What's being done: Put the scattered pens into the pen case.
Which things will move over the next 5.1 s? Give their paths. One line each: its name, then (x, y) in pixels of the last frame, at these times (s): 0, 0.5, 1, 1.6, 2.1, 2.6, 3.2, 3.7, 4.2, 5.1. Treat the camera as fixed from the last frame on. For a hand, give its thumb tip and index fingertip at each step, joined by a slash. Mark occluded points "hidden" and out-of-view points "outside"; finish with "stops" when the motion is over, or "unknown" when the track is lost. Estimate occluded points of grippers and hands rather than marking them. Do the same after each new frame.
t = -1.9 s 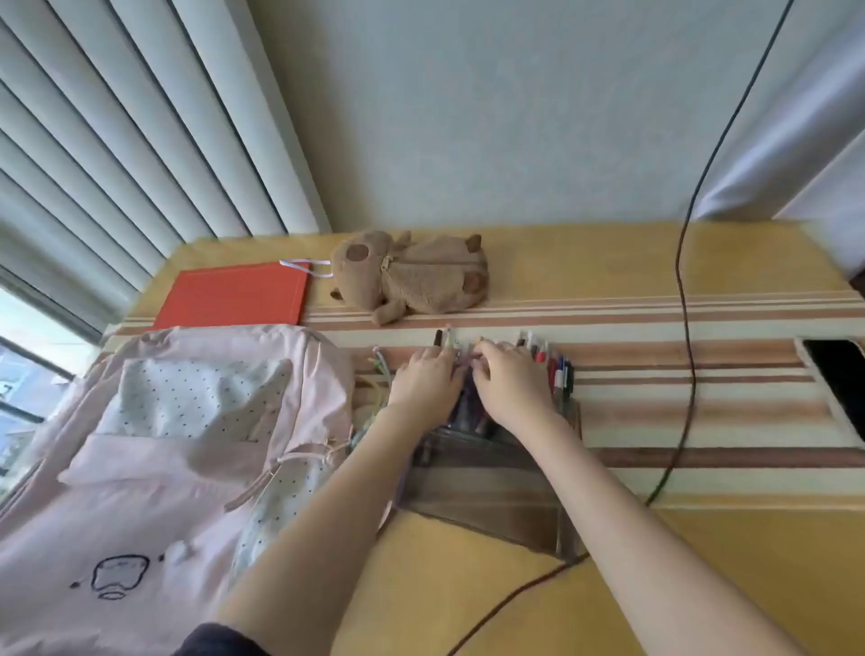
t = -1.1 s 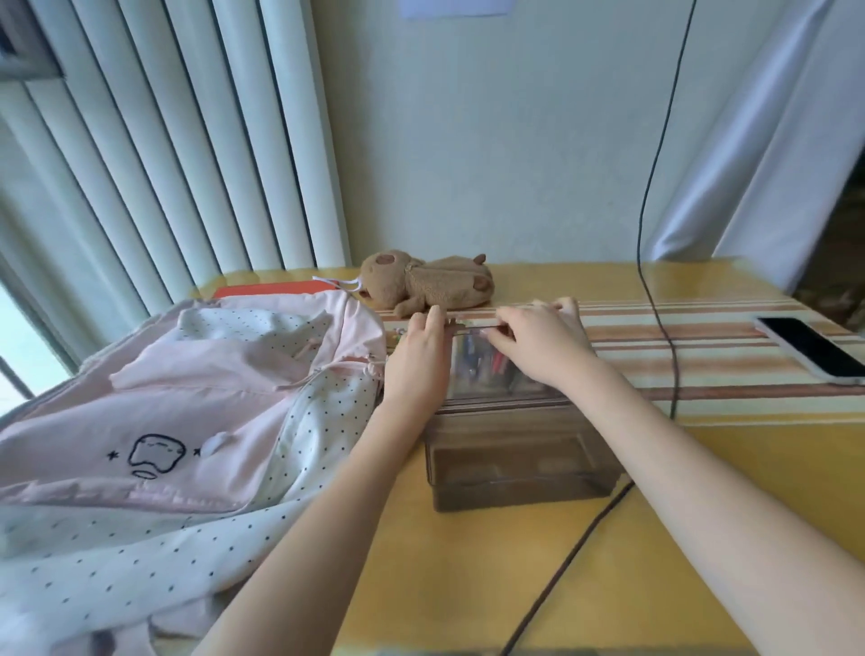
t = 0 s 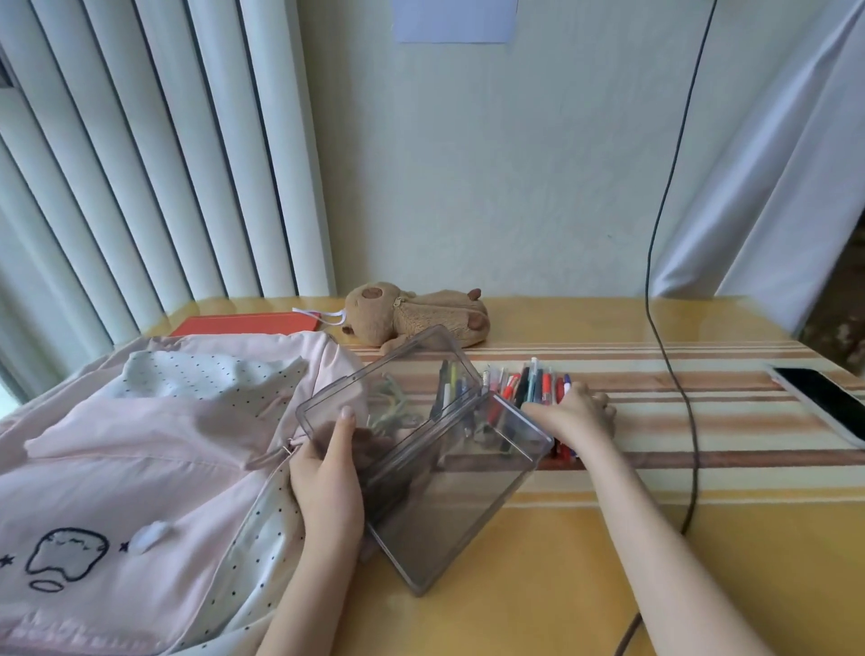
translucent gray pen case: (430, 460) (436, 457) (436, 456) (432, 483) (427, 473) (441, 481) (439, 480) (439, 478) (439, 477) (435, 483)
bunch of red and white pens: (557, 403) (551, 398) (571, 343) (425, 450) (448, 505) (449, 514) stops
bunch of pastel, black and orange pens: (514, 392) (514, 392) (514, 392) (514, 392) (514, 392) (514, 392) (512, 385) (516, 383) (533, 347) (422, 474)
right hand: (524, 407)/(575, 391) (536, 411)/(552, 407) (535, 328)/(544, 329) (437, 483)/(416, 454) (469, 479)/(416, 469) (496, 378)/(554, 358) (493, 398)/(527, 372) (516, 404)/(528, 377) (505, 347)/(503, 331) (438, 496)/(425, 469)

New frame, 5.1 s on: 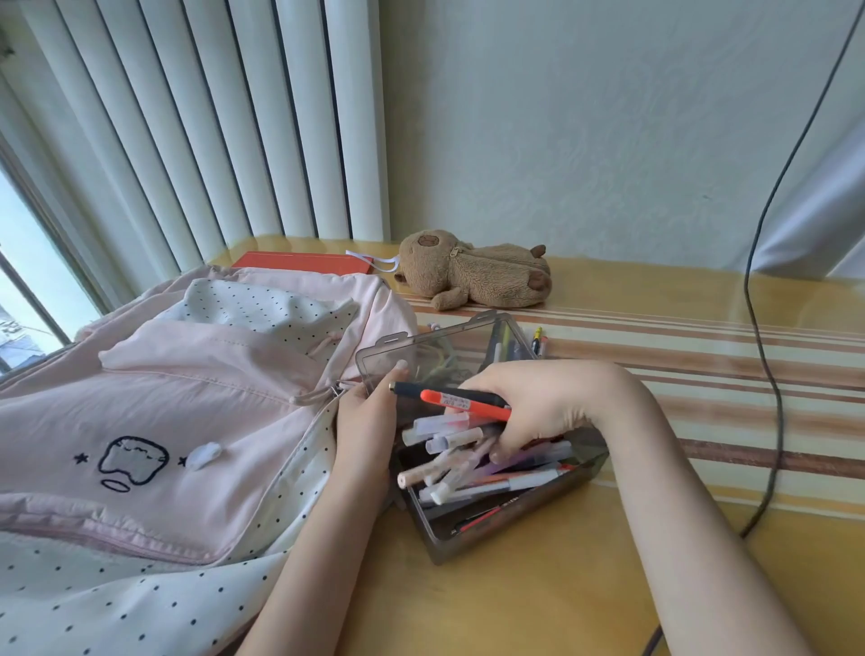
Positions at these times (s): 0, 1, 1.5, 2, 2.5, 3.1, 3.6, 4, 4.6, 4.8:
translucent gray pen case: (482, 444) (481, 441) (482, 439) (455, 442) (440, 445) (444, 444) stops
bunch of pastel, black and orange pens: (469, 433) (480, 496) (479, 490) (462, 498) stops
bunch of black and yellow pens: (514, 344) (514, 344) (514, 344) (514, 344) (504, 339) (511, 326) (524, 304) (523, 339) (429, 437) (432, 448)
left hand: (410, 363)/(418, 384) (407, 366)/(418, 379) (406, 367)/(423, 385) (389, 365)/(406, 390) (366, 367)/(384, 391) (365, 368)/(384, 388) (371, 371)/(388, 390) (371, 370)/(392, 393) (375, 375)/(394, 387) (370, 377)/(392, 385)
right hand: (486, 458)/(476, 429) (444, 487)/(436, 499) (456, 493)/(468, 490) (466, 448)/(458, 435) (490, 343)/(536, 327) (516, 341)/(518, 330) (519, 333)/(520, 283) (520, 361)/(529, 351) (433, 465)/(441, 449) (448, 474)/(439, 450)

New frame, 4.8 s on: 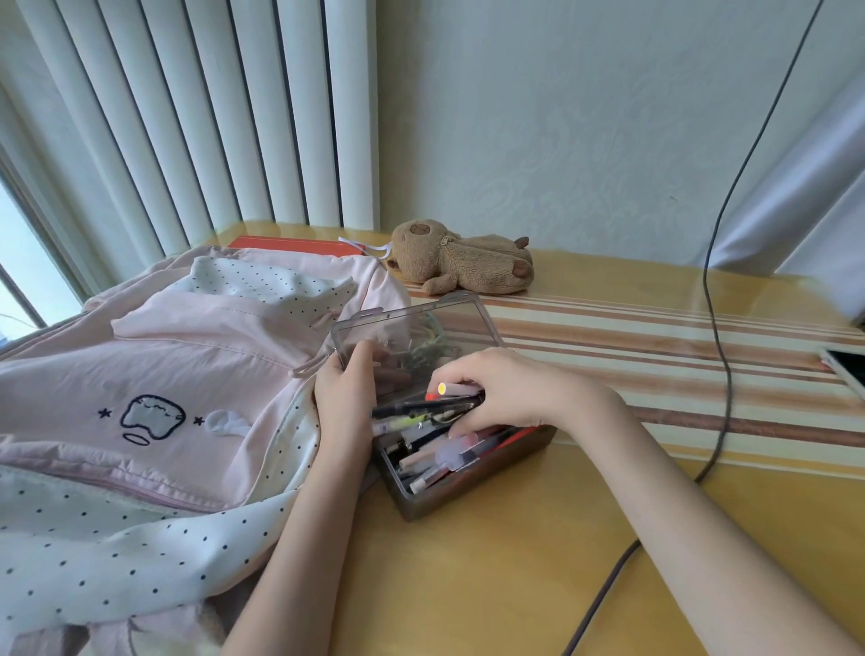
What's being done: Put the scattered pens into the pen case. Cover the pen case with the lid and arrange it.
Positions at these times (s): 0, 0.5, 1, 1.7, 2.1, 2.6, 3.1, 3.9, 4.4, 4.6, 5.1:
translucent gray pen case: (446, 410) (467, 401) (503, 393) (513, 389) (524, 390) (548, 381) (548, 374) (555, 382) stops
bunch of black and yellow pens: (432, 407) (465, 427) (516, 413) (565, 381) (565, 381) (565, 381) (565, 381) (565, 381) (565, 381) (565, 381) hidden
left hand: (374, 347)/(393, 356) (425, 341)/(389, 348) (452, 358)/(422, 329) (529, 382)/(543, 351) (524, 356)/(492, 294) (550, 380)/(547, 359) (466, 325)/(450, 311) (528, 400)/(513, 341) (512, 323)/(491, 322) (515, 335)/(509, 335) (512, 390)/(519, 360)
right hand: (446, 432)/(438, 410) (450, 388)/(436, 399) (532, 368)/(544, 367) (545, 359)/(543, 323) (581, 378)/(575, 319) (564, 362)/(562, 331) (634, 324)/(624, 324) (599, 364)/(615, 333) (586, 391)/(623, 336) (612, 400)/(613, 331) (597, 387)/(610, 337)

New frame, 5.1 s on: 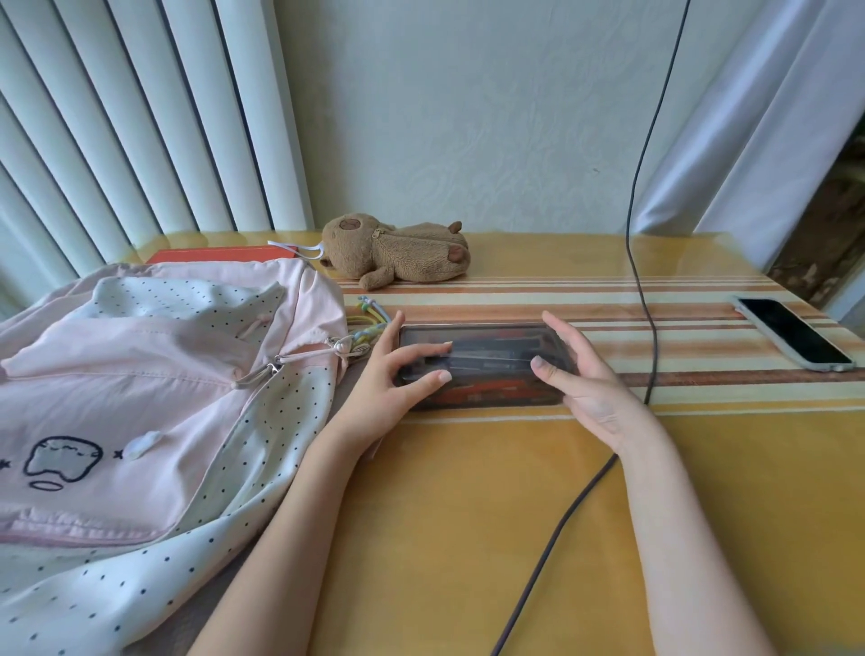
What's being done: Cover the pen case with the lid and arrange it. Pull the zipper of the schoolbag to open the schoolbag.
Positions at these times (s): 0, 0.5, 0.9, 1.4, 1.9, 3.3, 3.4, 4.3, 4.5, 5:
translucent gray pen case: (484, 365) (485, 363) (485, 356) (482, 353) (539, 345) stops
pink polka-dot schoolbag: (149, 436) (149, 436) (149, 436) (149, 436) (149, 436) (149, 436) (149, 436) (252, 398) (246, 401) (239, 401)
left hand: (447, 376)/(451, 345) (451, 389)/(446, 340) (458, 384)/(422, 321) (448, 381)/(431, 332) (510, 363)/(469, 307) (421, 364)/(439, 318) (374, 344)/(396, 317) (325, 402)/(327, 371) (325, 350)/(313, 345) (323, 341)/(332, 328)
right hand: (526, 361)/(536, 312) (527, 371)/(531, 325) (535, 350)/(543, 312) (534, 358)/(531, 324) (515, 350)/(511, 324) (526, 360)/(543, 301) (424, 350)/(425, 312) (379, 298)/(346, 271) (352, 323)/(324, 312) (331, 341)/(333, 311)

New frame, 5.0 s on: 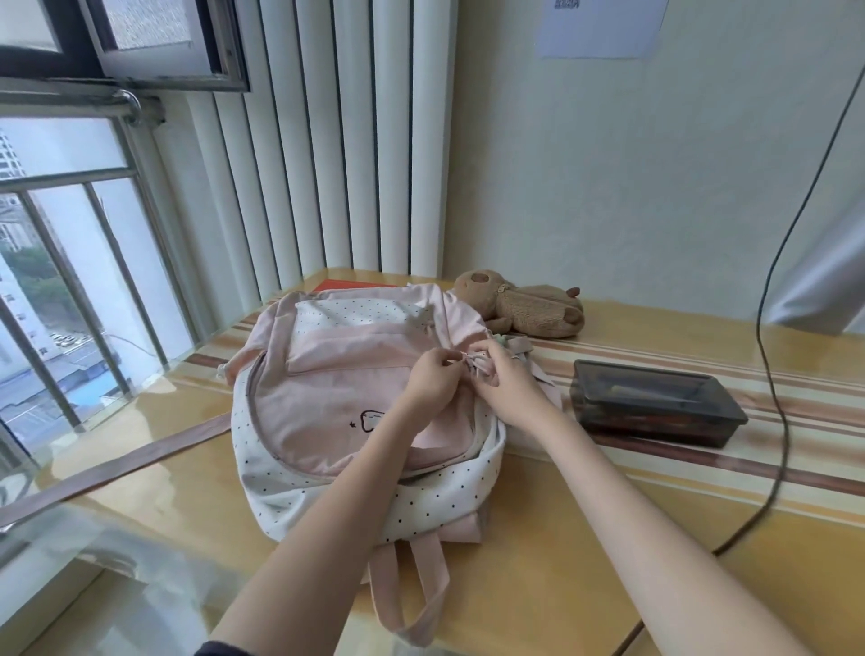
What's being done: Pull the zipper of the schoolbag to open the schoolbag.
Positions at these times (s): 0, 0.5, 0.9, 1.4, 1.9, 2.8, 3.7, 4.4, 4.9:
pink polka-dot schoolbag: (368, 408) (361, 412) (361, 416) (362, 418) (381, 413) (383, 418) (370, 424) (380, 417) (380, 425)
left hand: (457, 369)/(463, 359) (420, 383)/(437, 385) (443, 376)/(444, 401) (415, 415)/(393, 439) (375, 396)/(352, 420) (250, 348)/(243, 376) (360, 397)/(338, 392) (374, 329)/(372, 238) (397, 378)/(381, 326)
right hand: (465, 369)/(468, 346) (454, 403)/(448, 346) (458, 382)/(421, 366) (471, 349)/(444, 353) (512, 345)/(493, 356) (283, 434)/(339, 444) (431, 473)/(423, 461) (403, 327)/(384, 260) (430, 366)/(438, 329)

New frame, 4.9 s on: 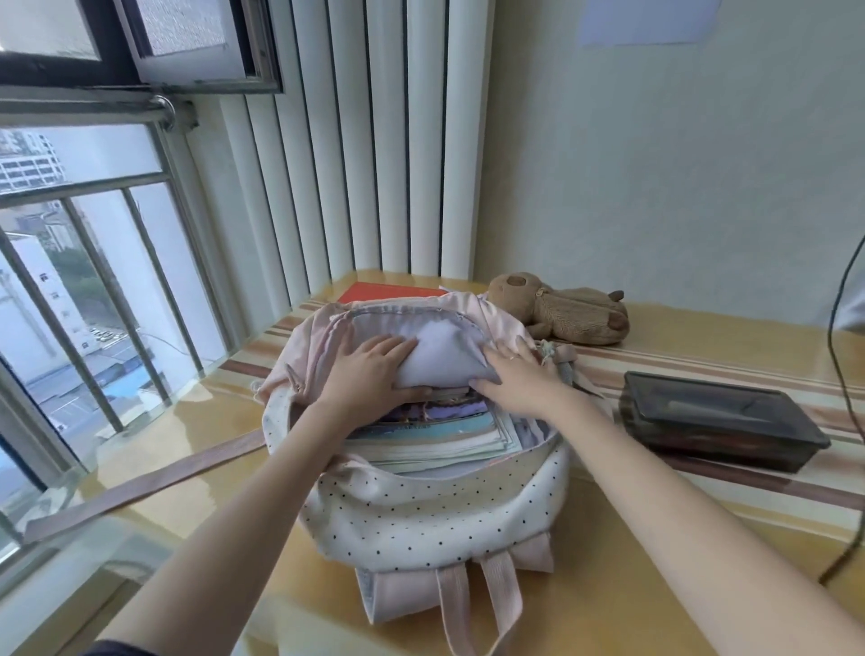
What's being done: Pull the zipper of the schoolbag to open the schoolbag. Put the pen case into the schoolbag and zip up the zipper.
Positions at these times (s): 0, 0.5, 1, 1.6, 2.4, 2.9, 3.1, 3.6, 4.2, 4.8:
translucent gray pen case: (720, 421) (708, 422) (686, 447) (686, 447) (678, 447) (680, 430) (631, 392) (497, 396) (426, 346) (428, 338)
left hand: (436, 391)/(417, 334) (429, 380)/(414, 339) (428, 381)/(413, 337) (479, 369)/(462, 320) (648, 407)/(586, 403) (635, 364)/(609, 366) (572, 299)/(558, 318) (389, 414)/(399, 331) (362, 241)/(364, 244) (375, 265)/(366, 272)
right hand: (470, 377)/(476, 338) (662, 430)/(634, 366) (584, 389)/(635, 360) (615, 413)/(645, 371) (659, 407)/(706, 427) (677, 401)/(710, 414) (658, 389)/(638, 414) (514, 392)/(513, 408) (437, 338)/(445, 356) (386, 365)/(391, 320)

